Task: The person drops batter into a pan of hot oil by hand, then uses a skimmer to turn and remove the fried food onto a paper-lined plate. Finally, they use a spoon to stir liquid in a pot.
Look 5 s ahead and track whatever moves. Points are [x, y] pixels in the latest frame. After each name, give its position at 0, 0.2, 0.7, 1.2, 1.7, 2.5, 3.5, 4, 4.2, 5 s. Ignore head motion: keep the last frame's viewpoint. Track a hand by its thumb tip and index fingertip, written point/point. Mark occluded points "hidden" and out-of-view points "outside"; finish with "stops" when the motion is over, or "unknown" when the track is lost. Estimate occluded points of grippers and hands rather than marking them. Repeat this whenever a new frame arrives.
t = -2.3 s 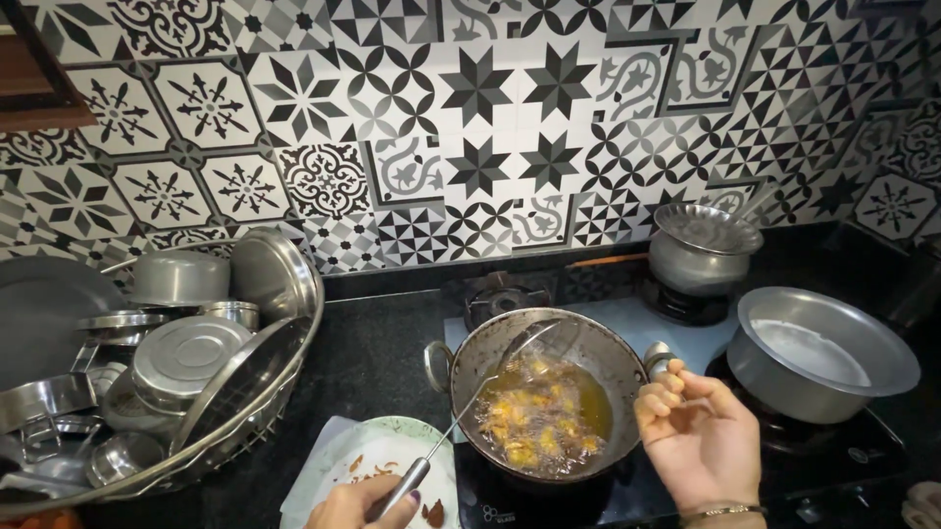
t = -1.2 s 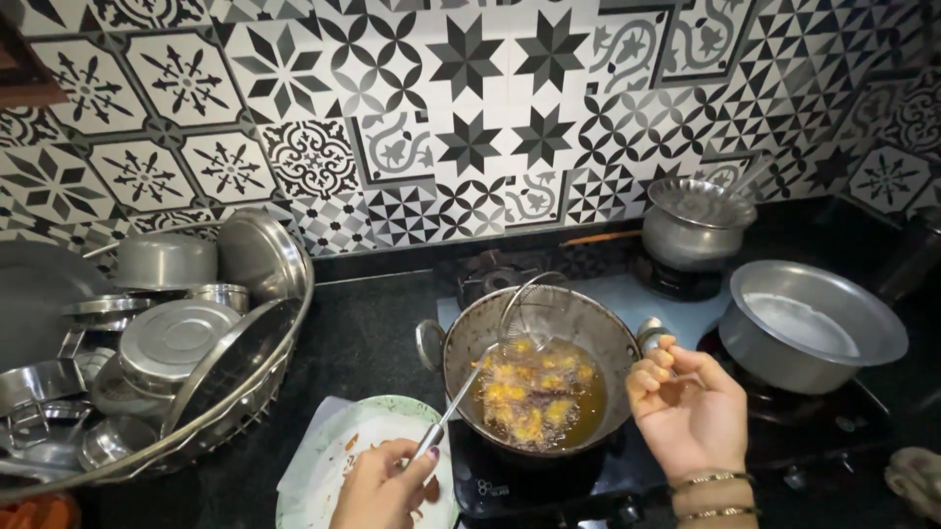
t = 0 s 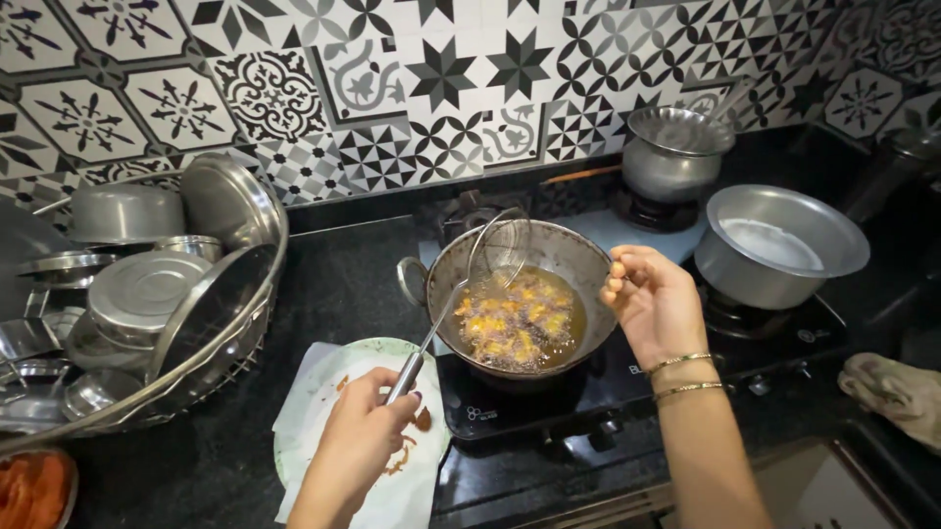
wire skimmer with steel handle: [448, 306] [457, 302] [451, 291] [461, 269] [451, 263] [443, 300] [437, 289] [457, 283] [459, 290] [474, 296]
left hand: [414, 397]/[416, 399] [417, 389]/[415, 398] [405, 355]/[396, 352] [398, 328]/[382, 327] [381, 322]/[373, 322] [378, 343]/[367, 351] [369, 346]/[359, 336] [405, 339]/[393, 333] [397, 340]/[389, 334] [412, 349]/[399, 344]
right hand: [634, 255]/[622, 254] [629, 258]/[615, 256] [615, 254]/[602, 253] [607, 256]/[596, 256] [607, 260]/[597, 261] [625, 258]/[614, 257] [629, 258]/[619, 258] [631, 261]/[621, 263] stops

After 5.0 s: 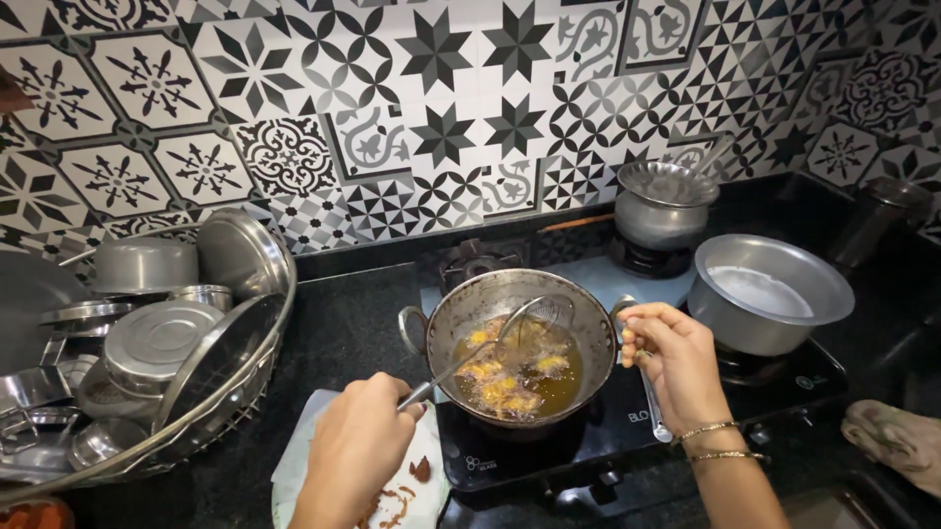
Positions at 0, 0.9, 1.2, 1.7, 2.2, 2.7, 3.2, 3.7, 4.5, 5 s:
wire skimmer with steel handle: [478, 353] [499, 371] [498, 369] [477, 360] [495, 369] [497, 380] [450, 352] [454, 360] [441, 335] [453, 362]
left hand: [417, 408]/[404, 402] [430, 430]/[420, 445] [423, 432]/[414, 445] [418, 421]/[403, 433] [429, 435]/[414, 442] [432, 444]/[415, 443] [394, 417]/[382, 417] [401, 428]/[384, 432] [390, 410]/[378, 407] [391, 433]/[375, 436]

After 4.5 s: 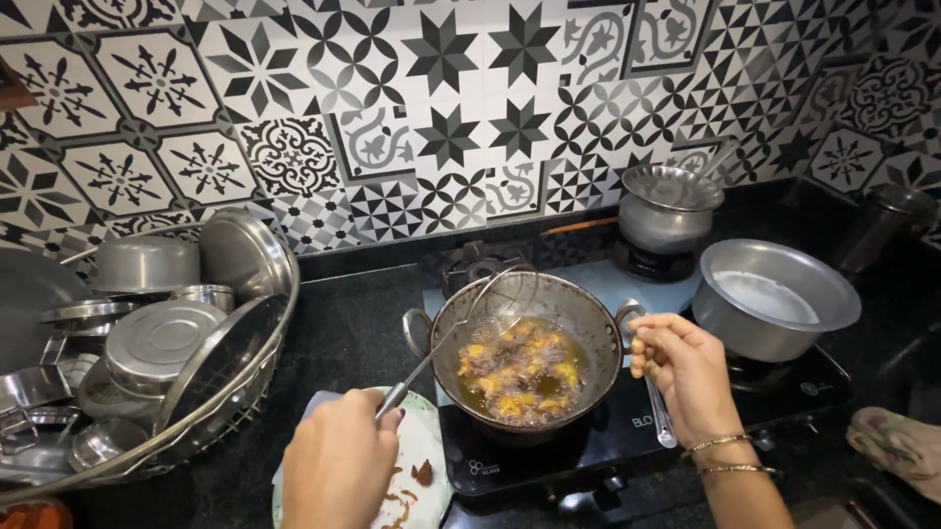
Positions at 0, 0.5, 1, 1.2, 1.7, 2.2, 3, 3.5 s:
wire skimmer with steel handle: [447, 336] [459, 364] [461, 373] [461, 384] [467, 379] [479, 391] [469, 354] [470, 374]
left hand: [396, 412]/[383, 408] [396, 434]/[380, 438] [400, 442]/[381, 447] [402, 442]/[379, 447] [401, 436]/[385, 461] [406, 450]/[388, 460] [423, 425]/[403, 441] [420, 435]/[407, 462]

